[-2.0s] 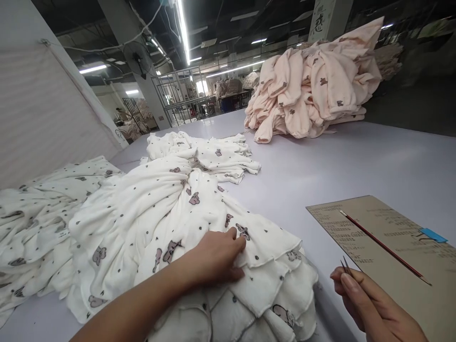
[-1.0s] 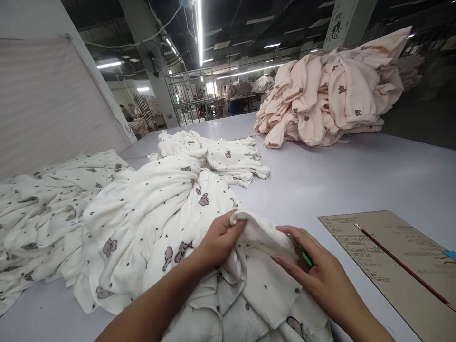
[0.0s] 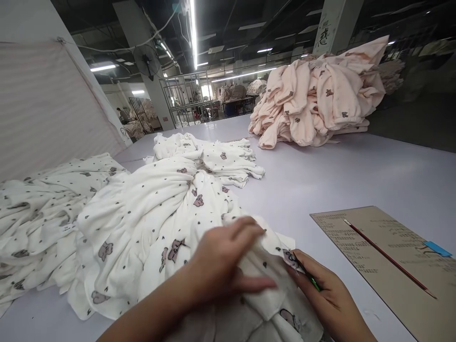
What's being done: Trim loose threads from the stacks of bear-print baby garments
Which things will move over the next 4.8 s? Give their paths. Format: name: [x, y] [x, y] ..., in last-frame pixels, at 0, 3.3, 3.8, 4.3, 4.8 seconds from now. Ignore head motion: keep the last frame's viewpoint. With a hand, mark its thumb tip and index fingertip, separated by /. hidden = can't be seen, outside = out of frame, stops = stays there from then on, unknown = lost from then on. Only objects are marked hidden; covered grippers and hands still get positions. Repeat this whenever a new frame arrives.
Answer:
green-handled thread snips: [308, 275] hidden hidden [360, 294] [321, 293]
white bear-print garment: [207, 211] [137, 221] [130, 220] stops
white bear-print garment: hidden [213, 251] [213, 251] [218, 239] [212, 234]
left hand: [271, 275]/[260, 232] [131, 201]/[125, 188] [236, 251]/[237, 228] [296, 263]/[289, 266] [256, 218]/[253, 230]

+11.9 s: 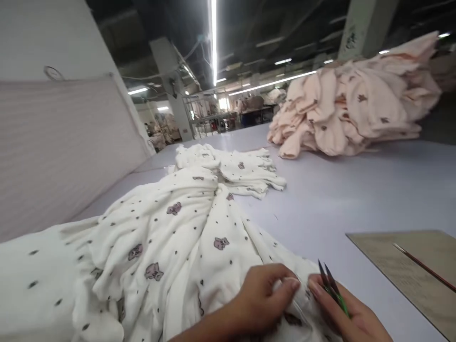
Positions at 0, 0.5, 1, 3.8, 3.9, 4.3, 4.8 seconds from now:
green-handled thread snips: hidden hidden [323, 320] hidden hidden [362, 305] [341, 301]
white bear-print garment: hidden hidden hidden [225, 237] [233, 236] [230, 246] [226, 242]
left hand: [299, 289]/[301, 295] [305, 297]/[301, 300] [300, 299]/[308, 300] [193, 254]/[196, 240] [225, 261]/[224, 238] [229, 308]/[233, 274] [280, 287]/[278, 285]

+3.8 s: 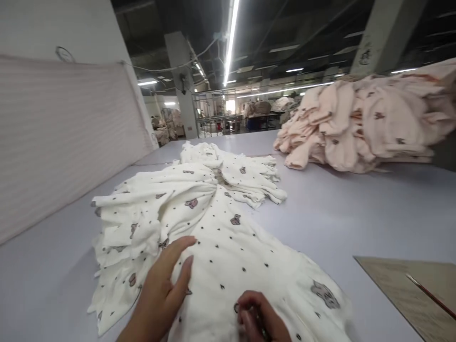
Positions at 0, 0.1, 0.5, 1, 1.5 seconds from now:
green-handled thread snips: hidden hidden [377, 341] [357, 335] [334, 328]
left hand: [196, 263]/[199, 246] [230, 274]/[229, 248] [228, 324]/[234, 285] [294, 314]/[290, 311] [220, 258]/[220, 248]

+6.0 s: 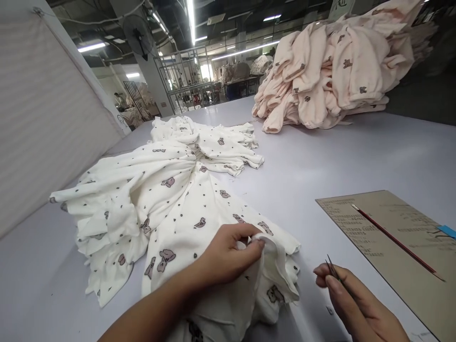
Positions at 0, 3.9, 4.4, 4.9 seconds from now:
green-handled thread snips: hidden [297, 294] [304, 286] [321, 289]
white bear-print garment: [203, 219] hidden [119, 221] [119, 221]
white bear-print garment: hidden [225, 227] [225, 227] [210, 230]

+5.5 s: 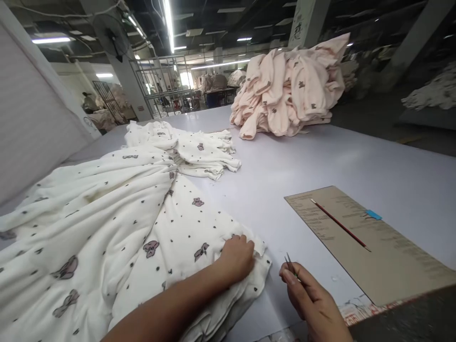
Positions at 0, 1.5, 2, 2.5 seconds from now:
green-handled thread snips: [294, 271] [250, 255] [244, 261] [239, 266]
white bear-print garment: [187, 233] [176, 235] stops
left hand: [262, 261]/[255, 249] [228, 264]/[225, 265] [223, 259]/[220, 263] [224, 263]/[221, 265]
right hand: [282, 271]/[280, 277] [231, 252]/[236, 267] unknown

